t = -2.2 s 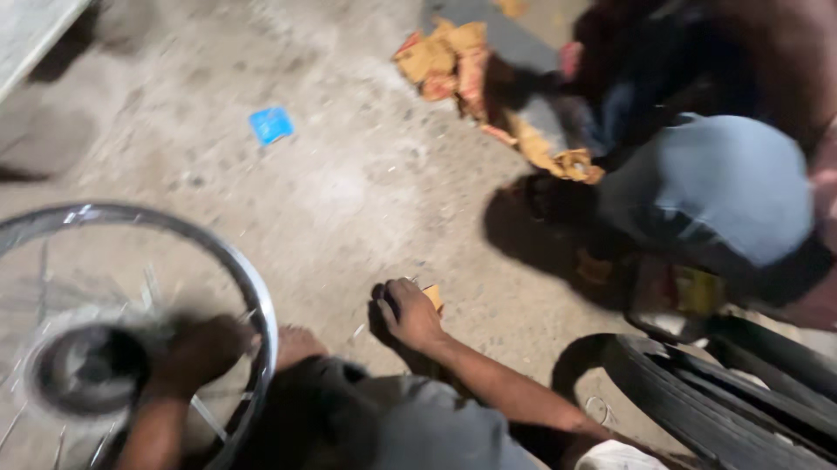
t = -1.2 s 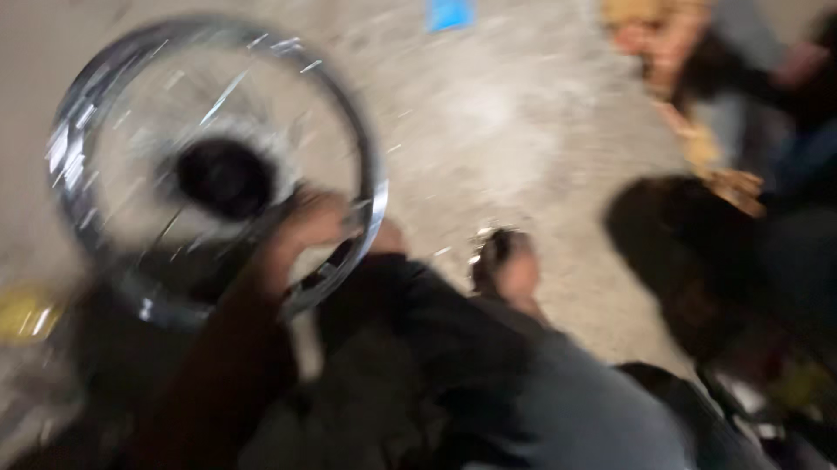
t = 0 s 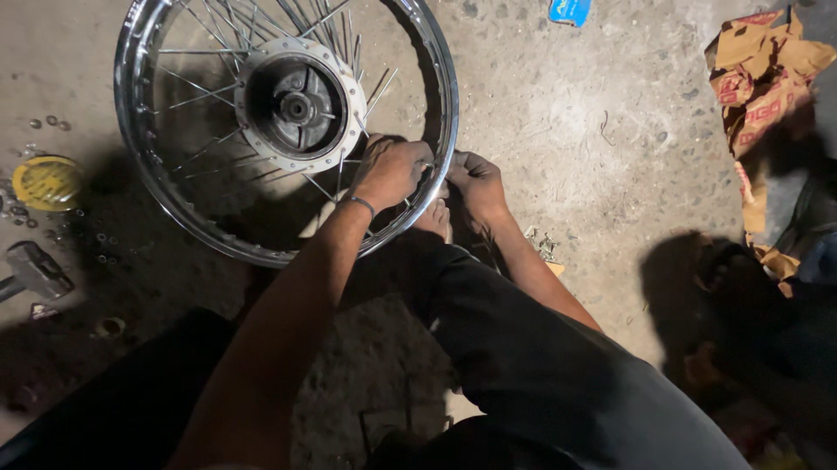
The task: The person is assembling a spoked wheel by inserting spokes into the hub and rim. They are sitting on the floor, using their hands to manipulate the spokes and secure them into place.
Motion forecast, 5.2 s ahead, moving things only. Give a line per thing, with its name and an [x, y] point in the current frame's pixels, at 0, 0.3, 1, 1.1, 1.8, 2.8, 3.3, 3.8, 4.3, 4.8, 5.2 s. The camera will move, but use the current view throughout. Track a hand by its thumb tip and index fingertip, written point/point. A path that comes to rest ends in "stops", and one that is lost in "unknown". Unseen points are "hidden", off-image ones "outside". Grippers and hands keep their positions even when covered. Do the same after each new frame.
chrome spoked wheel with hub: [290, 104] [289, 102] [288, 103] [288, 103] [282, 105] [295, 105] [296, 105] [286, 100] [282, 102] [276, 102] [274, 107]
left hand: [419, 166]/[429, 161] [427, 162]/[423, 163] [423, 165]/[426, 158] [426, 160]/[426, 161] [421, 163]/[420, 162] [415, 162]/[411, 161] [420, 163]/[417, 163] [291, 173]/[279, 167] [269, 159]/[263, 160] [338, 57]/[326, 42] [359, 82]/[352, 75]
right hand: [447, 166]/[441, 163] [452, 167]/[440, 179] [440, 192]/[430, 215] [440, 192]/[430, 214] [431, 191]/[416, 200] [422, 183]/[414, 212] [423, 183]/[413, 211] [447, 152]/[440, 172] [410, 192]/[413, 201] [408, 198]/[409, 204] [403, 197]/[403, 201]

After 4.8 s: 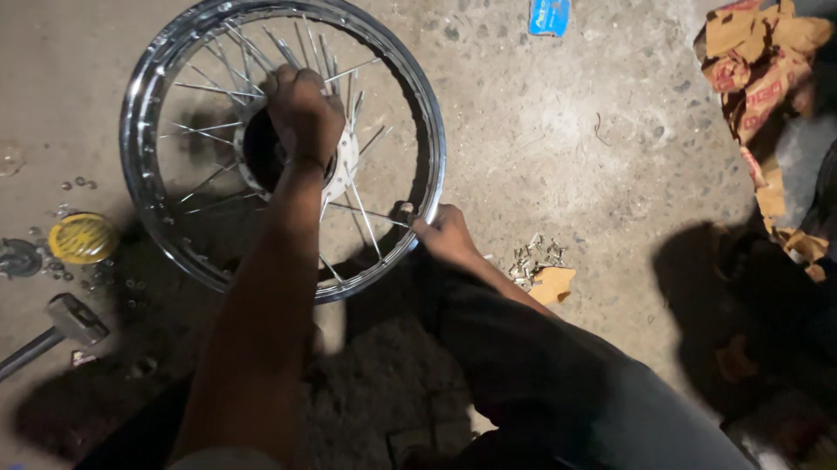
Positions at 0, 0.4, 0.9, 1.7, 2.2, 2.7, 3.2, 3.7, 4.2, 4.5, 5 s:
left hand: [338, 98]/[326, 86] [360, 118]/[353, 112] [376, 104]/[378, 96] [397, 137]/[397, 118] [375, 153]/[377, 146] [412, 184]/[411, 171] [406, 186]/[393, 169] [416, 186]/[421, 186] stops
right hand: [416, 221]/[418, 226] [411, 221]/[412, 224] [432, 237]/[438, 247] [440, 241]/[446, 247] [437, 243]/[445, 248] [514, 252]/[518, 262] [556, 258]/[563, 252] [492, 221]/[499, 216] [440, 194]/[435, 190] [439, 190]/[434, 184] [439, 187]/[429, 193]

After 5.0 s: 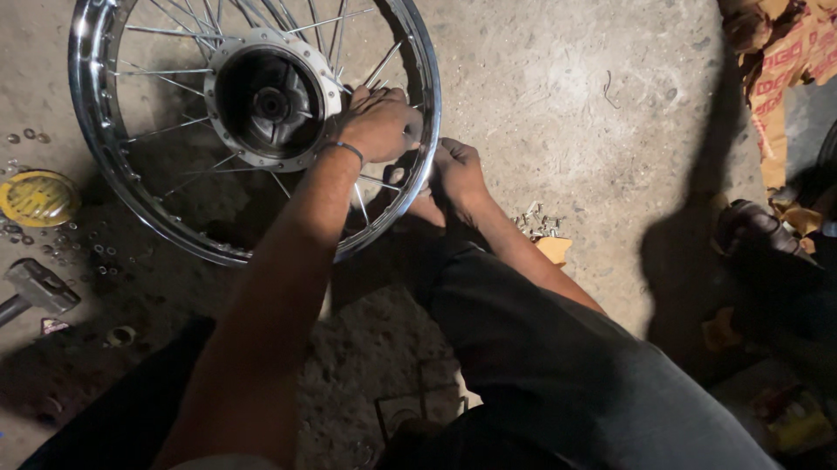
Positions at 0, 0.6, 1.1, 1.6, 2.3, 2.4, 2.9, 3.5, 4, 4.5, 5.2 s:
left hand: [412, 147]/[412, 142] [416, 146]/[412, 143] [414, 132]/[410, 128] [403, 103]/[408, 101] [403, 106]/[411, 104] [403, 106]/[411, 104] [416, 103]/[422, 97] [417, 100]/[419, 95] [415, 102]/[419, 97] [421, 102]/[419, 95] [417, 96]/[418, 90]
right hand: [433, 147]/[422, 153] [532, 230]/[547, 228] [523, 241]/[542, 234] [524, 230]/[540, 227] [442, 94]/[434, 90] [441, 89]/[435, 86] [452, 140]/[442, 133] [434, 180]/[425, 186] stops

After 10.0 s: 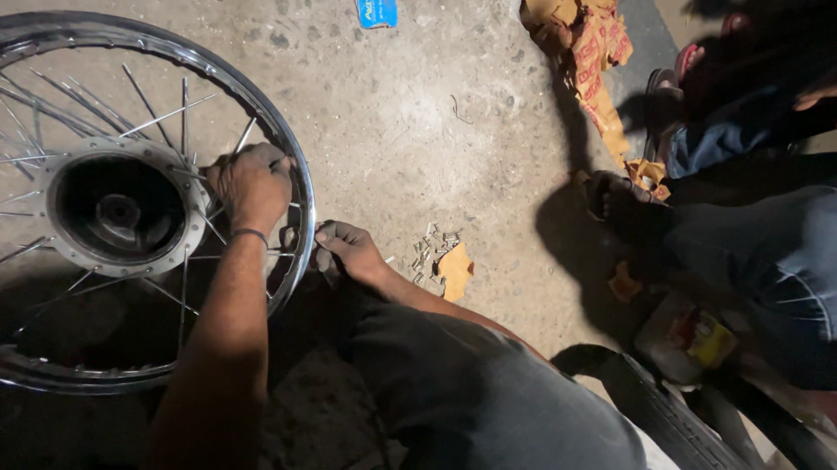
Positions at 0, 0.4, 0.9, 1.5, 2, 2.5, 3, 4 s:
left hand: [286, 162]/[282, 160] [287, 162]/[284, 159] [287, 162]/[283, 160] [284, 161]/[283, 159] [161, 247]/[116, 250] [135, 261]/[91, 261] [98, 267]/[44, 262] [186, 150]/[184, 131]
right hand: [323, 234]/[316, 241] [322, 235]/[317, 244] [321, 234]/[318, 236] [347, 194]/[354, 182] [321, 212]/[310, 235] [288, 184]/[294, 180] [284, 263]/[291, 232] [297, 245]/[298, 243]

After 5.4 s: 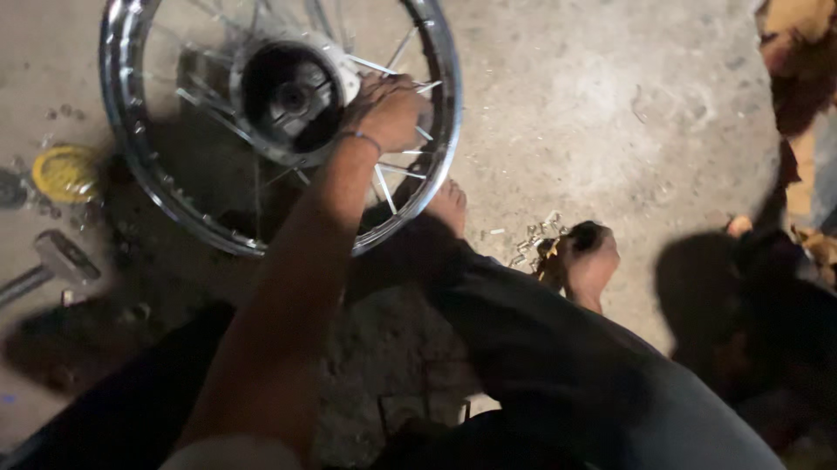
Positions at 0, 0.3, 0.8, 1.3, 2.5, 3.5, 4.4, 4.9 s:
small orange cardboard scrap: [548, 257] [535, 255] [512, 210] stops
left hand: [408, 138]/[419, 132] [428, 132]/[430, 126] [429, 121]/[437, 121] [431, 122]/[435, 121] [430, 127]/[423, 122] [431, 124]/[428, 119] stops
right hand: [568, 235]/[580, 230] [577, 230]/[585, 228] [463, 137]/[457, 131] [455, 136]/[450, 131] [447, 155]/[449, 135] [440, 126]/[432, 131] stops

